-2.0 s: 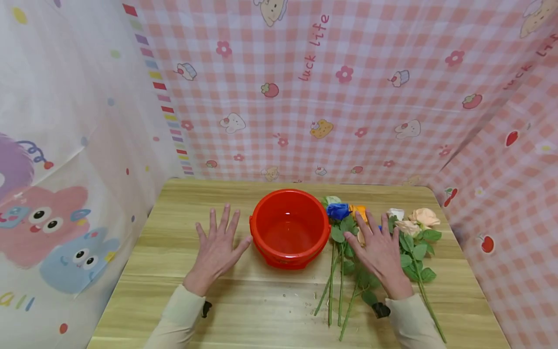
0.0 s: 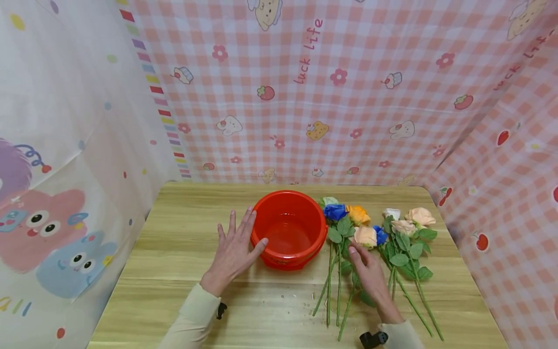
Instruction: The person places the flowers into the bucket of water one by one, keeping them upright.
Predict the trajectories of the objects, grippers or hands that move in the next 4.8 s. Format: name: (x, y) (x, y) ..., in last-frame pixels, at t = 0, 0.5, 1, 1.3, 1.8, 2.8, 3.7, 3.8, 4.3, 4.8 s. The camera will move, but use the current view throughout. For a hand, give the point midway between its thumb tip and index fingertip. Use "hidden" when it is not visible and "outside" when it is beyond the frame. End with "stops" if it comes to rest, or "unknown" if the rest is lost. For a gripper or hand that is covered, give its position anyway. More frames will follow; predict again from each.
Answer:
blue rose: (337, 236) (337, 236) (337, 236) (337, 236) (336, 236) (352, 217) (370, 185) (371, 182) (365, 171) (349, 163)
right hand: (346, 241) (344, 244) (339, 248) (338, 252) (335, 256) (348, 238) (356, 210) (355, 207) (347, 195) (331, 186)

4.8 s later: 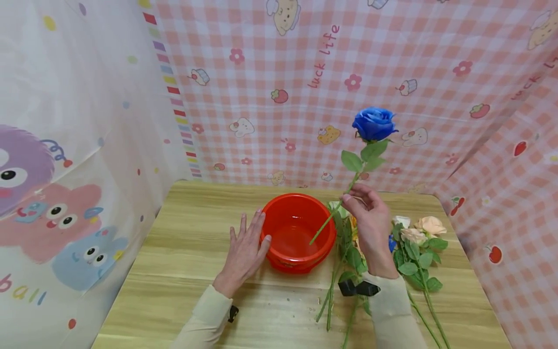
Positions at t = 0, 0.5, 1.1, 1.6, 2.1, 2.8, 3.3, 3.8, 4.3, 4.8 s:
blue rose: (362, 168) (335, 168) (300, 173) (286, 182) (282, 187) (277, 194) stops
right hand: (343, 190) (321, 187) (295, 193) (286, 201) (283, 207) (282, 212) (293, 205) (320, 199) (340, 208) (346, 223)

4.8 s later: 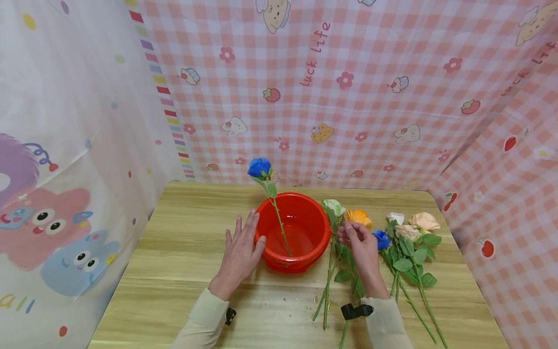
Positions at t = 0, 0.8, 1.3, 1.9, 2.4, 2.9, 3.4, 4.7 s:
pale green rose: (333, 234) (333, 234) (333, 234) (333, 234) (331, 235) (329, 236) (329, 237) (341, 209)
right hand: (340, 221) (335, 240) (332, 244) (331, 247) (327, 248) (328, 247) (326, 249) (344, 228)

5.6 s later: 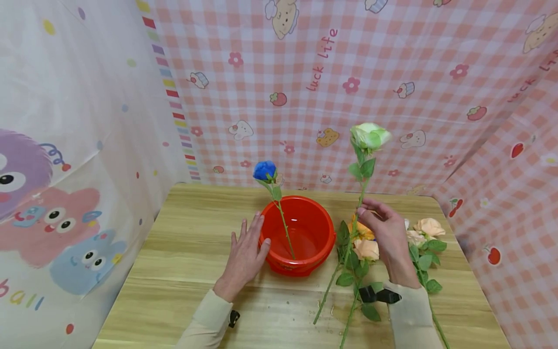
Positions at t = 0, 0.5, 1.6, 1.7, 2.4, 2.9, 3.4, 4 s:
pale green rose: (364, 179) (358, 165) (332, 160) (327, 163) (307, 173) (300, 181) (295, 184) (291, 186)
right hand: (354, 203) (347, 190) (321, 183) (318, 184) (302, 193) (296, 201) (293, 205) (291, 208)

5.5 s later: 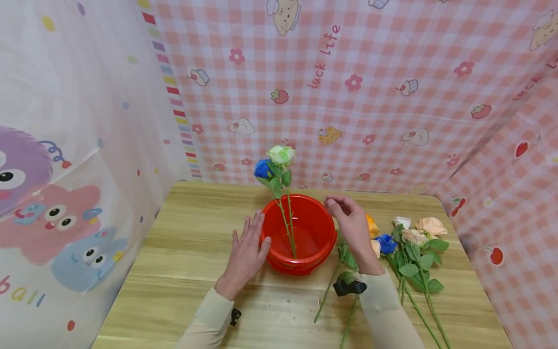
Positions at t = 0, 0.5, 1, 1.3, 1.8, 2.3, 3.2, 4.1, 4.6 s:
orange rose: (345, 247) (345, 247) (345, 247) (345, 247) (345, 247) (345, 247) (348, 242) (346, 239) (350, 226)
right hand: (323, 198) (340, 209) (348, 223) (349, 232) (351, 247) (345, 258) (353, 249) (342, 247) (345, 240)

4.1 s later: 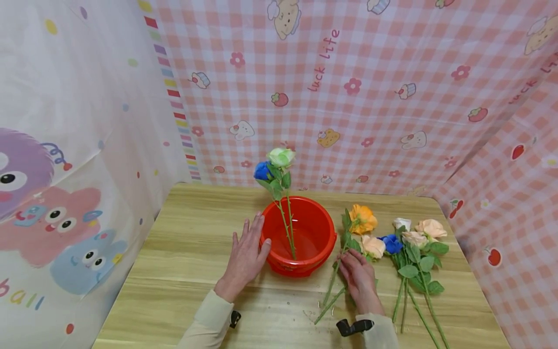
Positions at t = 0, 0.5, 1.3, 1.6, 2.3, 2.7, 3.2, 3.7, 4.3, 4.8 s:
orange rose: (348, 239) (353, 227) (363, 206) (366, 195) (368, 178) (367, 169) (359, 161) (347, 157) (332, 159) (319, 165)
right hand: (342, 249) (345, 241) (353, 225) (356, 217) (356, 202) (354, 195) (346, 189) (336, 188) (323, 189) (312, 192)

